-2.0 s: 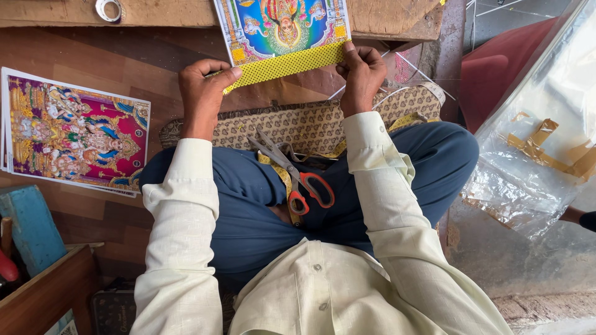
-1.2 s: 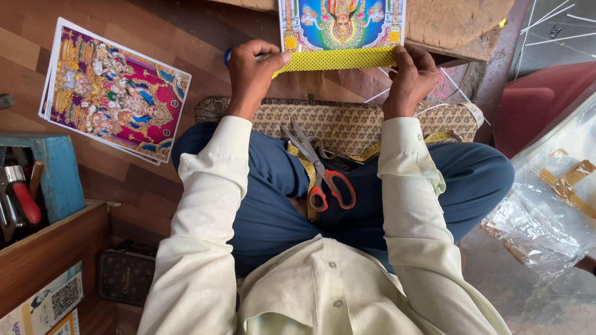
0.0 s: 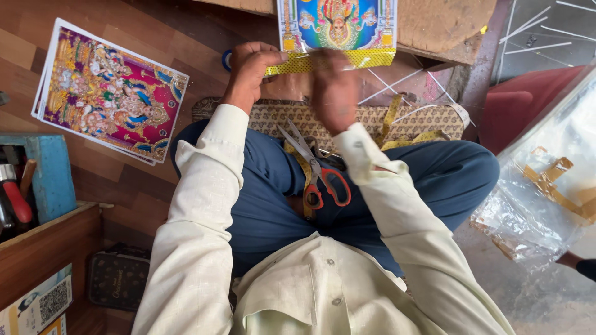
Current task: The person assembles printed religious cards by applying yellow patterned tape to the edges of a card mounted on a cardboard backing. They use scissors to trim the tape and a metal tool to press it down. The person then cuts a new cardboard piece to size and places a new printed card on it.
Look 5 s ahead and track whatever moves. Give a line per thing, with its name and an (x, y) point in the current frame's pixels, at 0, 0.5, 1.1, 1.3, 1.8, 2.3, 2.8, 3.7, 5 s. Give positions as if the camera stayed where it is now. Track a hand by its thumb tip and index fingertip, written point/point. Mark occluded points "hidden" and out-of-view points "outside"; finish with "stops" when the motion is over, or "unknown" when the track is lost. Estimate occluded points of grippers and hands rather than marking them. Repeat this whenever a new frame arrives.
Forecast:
deity picture card on cardboard backing: (337, 25) (339, 7) (350, 12) (350, 12) (350, 12) (350, 12) (350, 12) (350, 12) (390, 74)
roll of yellow dotted tape: (267, 69) (270, 60) (275, 63) (277, 64) (281, 67) (289, 68) (292, 69) (289, 27) outside
orange-handled scissors: (315, 167) (315, 167) (321, 158) (320, 155) (314, 140) (312, 104) (314, 108) (329, 137) (331, 145)
left hand: (286, 50)/(282, 49) (287, 44)/(283, 45) (305, 46)/(294, 7) (300, 40)/(304, 15) (287, 48)/(295, 19) (297, 47)/(307, 17) (299, 51)/(308, 20) (300, 28)/outside (341, 27)/(332, 10)
right hand: (324, 70)/(320, 50) (377, 67)/(386, 35) (316, 189)/(324, 170) (316, 186)/(329, 161) (316, 156)/(306, 150) (311, 118)/(305, 116) (309, 125)/(306, 110) (330, 151)/(324, 135) (492, 66)/(494, 45)

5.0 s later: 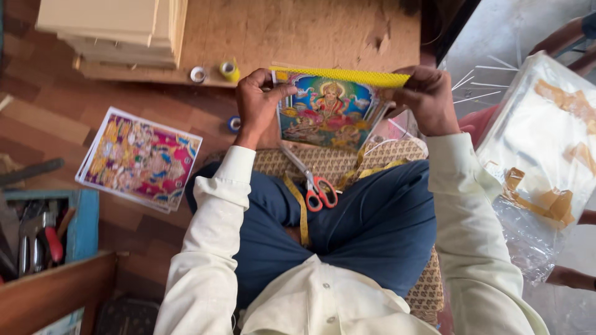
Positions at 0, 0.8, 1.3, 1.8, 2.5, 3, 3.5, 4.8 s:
deity picture card on cardboard backing: (330, 108) (314, 111) (311, 115) (303, 114) (308, 116) (308, 113) (317, 103) hidden
left hand: (294, 86)/(287, 76) (274, 86)/(275, 89) (273, 91)/(275, 98) (275, 91)/(272, 103) (278, 93)/(271, 108) (277, 87)/(278, 93) (278, 85)/(277, 96) unknown
right hand: (391, 93)/(387, 81) (363, 91)/(363, 92) (355, 96)/(370, 73) (317, 99)/(321, 92) (335, 101)/(342, 94) (343, 92)/(350, 78) (300, 107)/(292, 92) (320, 187)/(320, 170)

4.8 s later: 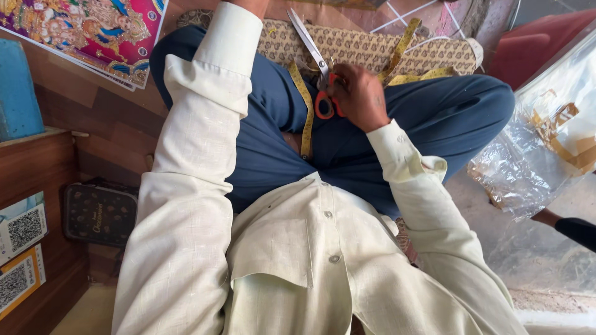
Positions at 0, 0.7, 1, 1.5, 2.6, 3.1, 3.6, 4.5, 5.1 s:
orange-handled scissors: (324, 73) (314, 79) stops
long metal stapler-like tool: hidden (330, 79) (358, 52) (445, 54) (410, 32) (408, 30) (416, 4) (380, 37) (398, 14)
right hand: (336, 85)/(341, 61) (327, 90)/(332, 81) (351, 60)/(362, 54) (485, 13)/(435, 44) (394, 32)/outside (392, 32)/outside (398, 6)/outside (372, 27)/(392, 1) (394, 4)/outside

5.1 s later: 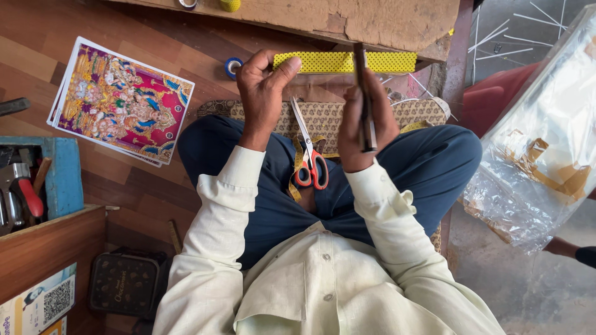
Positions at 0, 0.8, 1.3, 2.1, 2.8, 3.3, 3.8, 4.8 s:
deity picture card on cardboard backing: (341, 68) (334, 56) (327, 60) (321, 60) (358, 56) (367, 61) (363, 57) (342, 57)
long metal stapler-like tool: (364, 98) (328, 146) stops
left hand: (295, 59)/(294, 67) (298, 45)/(296, 52) (298, 32)/(296, 44) (294, 32)/(297, 30) (360, 61)/(351, 8) (372, 40)/(347, 49) (368, 33)/(346, 33) (306, 29)/(306, 35)
right hand: (359, 91)/(370, 71) (324, 65)/(337, 30) (328, 35)/(334, 36) (330, 45)/(315, 41) (393, 59)/(399, 44) (404, 38)/(406, 48) (407, 34)/(422, 18) (393, 38)/(393, 26)

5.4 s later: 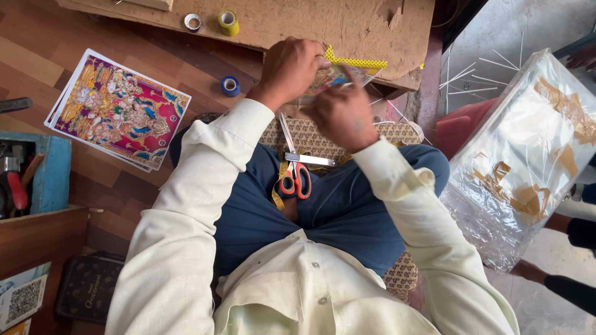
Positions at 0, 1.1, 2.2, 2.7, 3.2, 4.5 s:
deity picture card on cardboard backing: (333, 76) (337, 78) (338, 79) (327, 79) (323, 83) (331, 81)
left hand: (322, 58)/(318, 61) (321, 66)/(325, 54) (314, 61)/(329, 56) (333, 52)/(321, 54) (331, 61)/(317, 63) (313, 51)/(309, 36)
right hand: (310, 104)/(321, 107) (294, 124)/(313, 113) (299, 136)/(310, 106) (331, 82)/(339, 69) (328, 78)/(332, 69) (381, 68)/(380, 61)

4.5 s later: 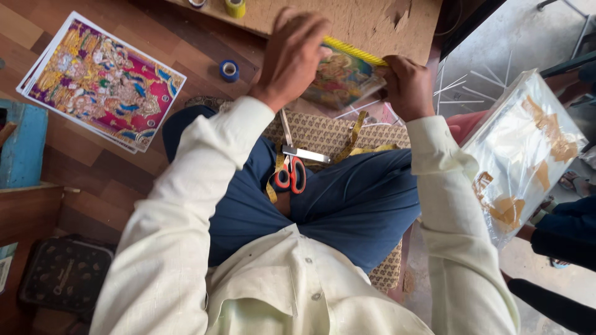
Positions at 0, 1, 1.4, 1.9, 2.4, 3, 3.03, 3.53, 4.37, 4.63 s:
deity picture card on cardboard backing: (337, 76) (317, 51) (318, 54) (319, 52) (342, 21) (337, 17) (336, 18) (346, 31) (347, 73) (344, 74)
left hand: (323, 43)/(321, 27) (274, 72)/(263, 54) (262, 71)/(259, 51) (268, 59)/(262, 56) (278, 66)/(276, 55) (274, 60)/(271, 47) (272, 58)/(270, 46) outside/(249, 4) (265, 25)/(246, 39) (277, 27)/outside
right hand: (387, 69)/(387, 62) (355, 94)/(366, 87) (354, 92)/(365, 88) (353, 91)/(364, 87) (376, 79)/(380, 74) (379, 73)/(389, 62) (378, 73)/(391, 60) (400, 81)/(416, 69) (435, 91)/(435, 86) (432, 90)/(430, 90)

